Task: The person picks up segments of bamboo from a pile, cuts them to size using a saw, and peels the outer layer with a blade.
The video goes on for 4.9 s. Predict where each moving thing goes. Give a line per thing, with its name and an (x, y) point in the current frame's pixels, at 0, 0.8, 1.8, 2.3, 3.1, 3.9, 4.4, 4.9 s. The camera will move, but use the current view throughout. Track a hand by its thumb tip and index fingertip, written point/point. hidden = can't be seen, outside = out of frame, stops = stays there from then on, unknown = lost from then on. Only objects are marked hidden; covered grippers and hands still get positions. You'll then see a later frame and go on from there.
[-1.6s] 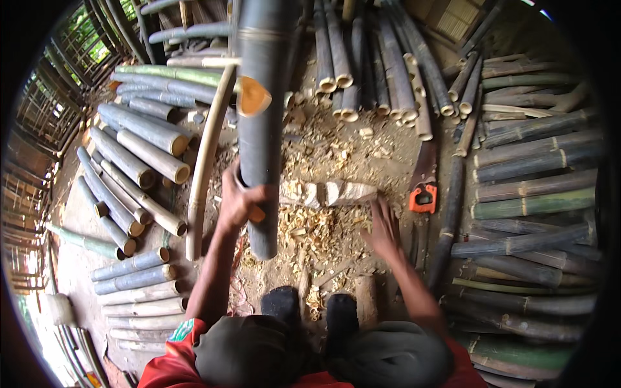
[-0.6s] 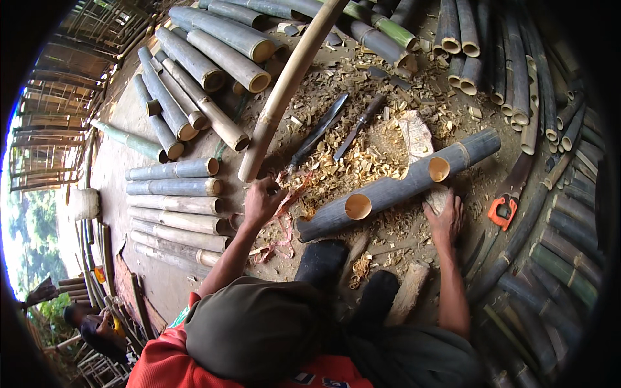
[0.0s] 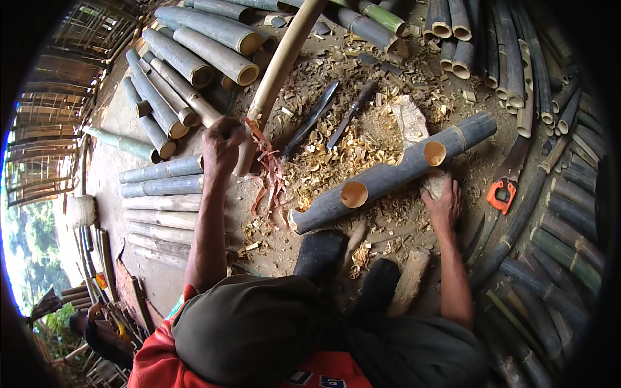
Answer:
dark bamboo tube with round holes: (395, 175) (395, 175) (395, 175) (407, 162) (349, 29) (400, 3) stops
pink measuring tape: (269, 175) (267, 158) (263, 171) (265, 185) (265, 185) hidden hidden hidden
left hand: (236, 129)/(237, 128) (283, 184)/(278, 180) (261, 186)/(253, 173) (363, 213)/(347, 179) (340, 96)/(340, 53) (488, 139)/(482, 122) stops
right hand: (423, 190)/(447, 171) (417, 188)/(442, 170) (417, 192)/(443, 174) (419, 191)/(443, 174) (414, 189)/(441, 172) (409, 189)/(437, 173) (409, 193)/(432, 177) (558, 146)/(558, 157)

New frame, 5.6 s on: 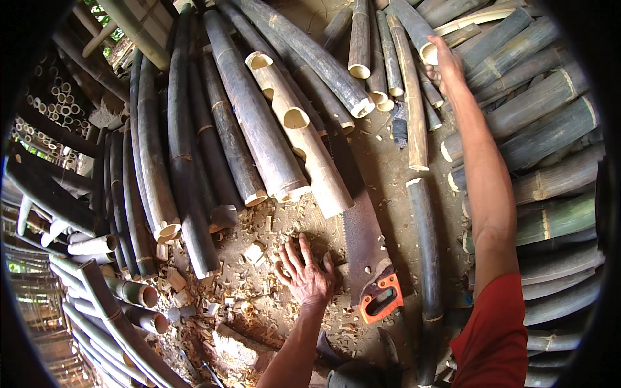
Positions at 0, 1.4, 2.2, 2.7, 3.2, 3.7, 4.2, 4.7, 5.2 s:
gray bamboo tube: (412, 27) (390, 39) stops
thin tan bamboo tube: (411, 95) (424, 81) (418, 102) stops
short gray-green bamboo tube: (429, 110) hidden (427, 101) (449, 169) (426, 229) (389, 291) (354, 281) (263, 278) (242, 254)
right hand: (426, 37)/(430, 53) (427, 118)/(439, 109) (435, 100)/(429, 111) (435, 205)/(436, 176) (403, 256)/(422, 230) (403, 316)/(398, 294) (349, 318)/(367, 298) (246, 310)/(252, 296) (254, 318)/(253, 316)

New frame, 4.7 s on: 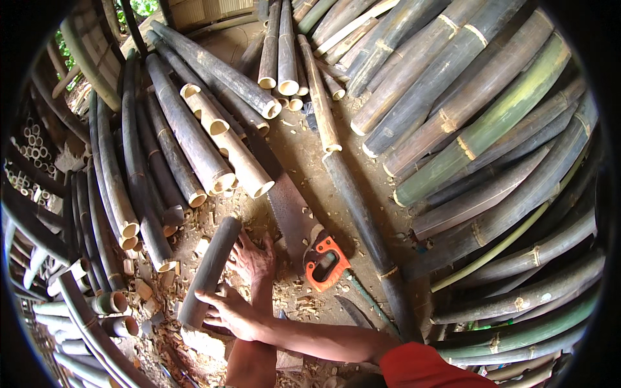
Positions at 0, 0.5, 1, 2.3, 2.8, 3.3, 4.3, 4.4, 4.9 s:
short gray-green bamboo tube: (210, 272) (186, 251) stops
brown bamboo pole: hidden hidden hidden (562, 347) (562, 347) (548, 322) hidden hidden hidden
left hand: (268, 236)/(238, 227) (257, 236)/(230, 227) (254, 235)/(226, 227) (221, 384)/(187, 344) outside outside outside outside outside
right hand: (196, 294)/(203, 289) (204, 302)/(204, 302) (367, 289)/(366, 278) outside (507, 334)/(508, 330) (521, 295)/(518, 295) (551, 344)/(556, 341) unknown

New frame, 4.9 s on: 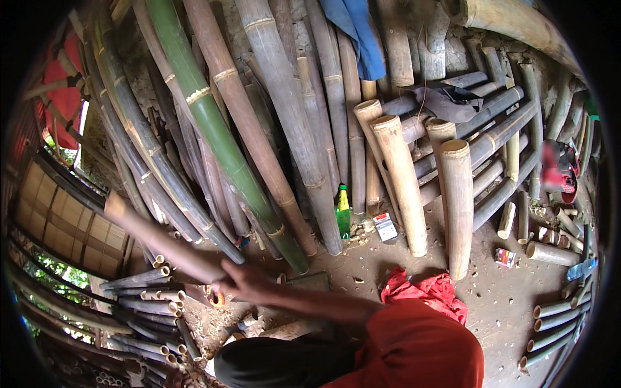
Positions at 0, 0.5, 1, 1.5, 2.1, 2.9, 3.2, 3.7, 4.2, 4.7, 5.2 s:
pink measuring tape: hidden hidden hidden outside outside outside outside outside outside (238, 367) (221, 359)
brown bamboo pole: (194, 260) (159, 361) outside outside outside (268, 380) outside outside (272, 376) (269, 371) (269, 371)
left hand: (181, 380)/(180, 373) (151, 361)/(154, 352) outside outside outside outside outside outside outside (252, 375)/(260, 375) (244, 371)/(248, 371)
right hand: (214, 288)/(224, 271) (201, 349)/(196, 332) (294, 338)/(294, 326) (296, 328)/(293, 316) (242, 343)/(231, 332) (264, 346)/(255, 334) (260, 361)/(248, 358) outside (308, 387)/outside (239, 346)/(240, 346) (221, 337)/(220, 336)

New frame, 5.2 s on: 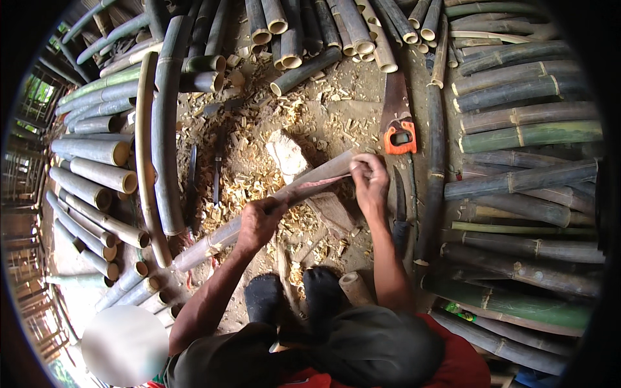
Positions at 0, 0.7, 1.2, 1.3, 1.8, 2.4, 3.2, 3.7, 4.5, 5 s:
pink measuring tape: (315, 182) (322, 189) (324, 181) (324, 182) (309, 191) (311, 190) (269, 281) (278, 274) (278, 274) hidden
pale wooden block: (310, 184) (310, 184) (310, 184) (310, 184) (310, 184) (310, 184) (310, 184) (274, 194) (273, 204) (273, 204)
brown bamboo pole: (272, 206) (272, 206) (272, 206) (272, 206) (272, 206) (272, 206) (269, 209) (274, 158) (278, 180) (291, 171)
hand saw with orange handle: (397, 114) (397, 114) (397, 114) (397, 114) (397, 114) (397, 114) (397, 114) (397, 114) (418, 145) (358, 231)
left hand: (288, 209)/(287, 209) (288, 211)/(286, 209) (291, 201)/(287, 202) (289, 201)/(285, 203) (278, 209)/(272, 209) (276, 208)/(272, 209) (279, 209)/(261, 206) (281, 152)/(267, 154) (294, 180)/(274, 178) (300, 173)/(283, 172)
right hand: (351, 165)/(351, 160) (350, 172)/(352, 173) (351, 161)/(355, 160) (351, 161)/(355, 159) (357, 159)/(362, 159) (359, 157)/(364, 157) (313, 253)/(321, 234) (304, 202)/(320, 185) (421, 169)/(419, 164) (401, 286)/(399, 259)

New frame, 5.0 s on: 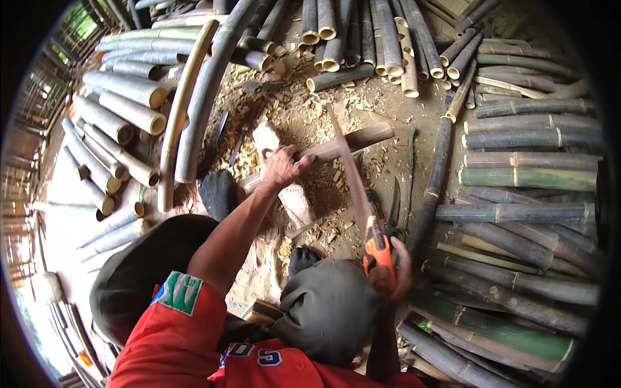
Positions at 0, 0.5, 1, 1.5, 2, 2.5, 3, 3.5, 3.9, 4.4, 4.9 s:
brown bamboo pole: (306, 158) (308, 160) (306, 158) (305, 159) (309, 159) (305, 159) (317, 157) (311, 155) (311, 148) (312, 149) (312, 139)
hand saw with orange handle: (359, 199) (332, 186) (334, 191) (329, 182) (339, 201) (339, 212) (337, 185) (356, 253) (342, 217) (322, 179) (335, 202)
left hand: (315, 158)/(299, 155) (317, 157)/(302, 157) (311, 172)/(299, 158) (304, 168)/(299, 158) (300, 166)/(295, 159) (304, 169)/(302, 160) (320, 146)/(314, 124) (344, 161)/(342, 152) (345, 161)/(343, 151) (338, 161)/(336, 148) (337, 156)/(330, 140)
right hand: (386, 266)/(387, 247) (353, 237)/(359, 215) (354, 244)/(365, 222) (349, 229)/(355, 209) (347, 240)/(355, 218) (357, 258)/(366, 236) (338, 217)/(349, 198) (365, 301)/(371, 278) (347, 259)/(357, 235) (330, 229)/(339, 209) (339, 241)/(348, 221)

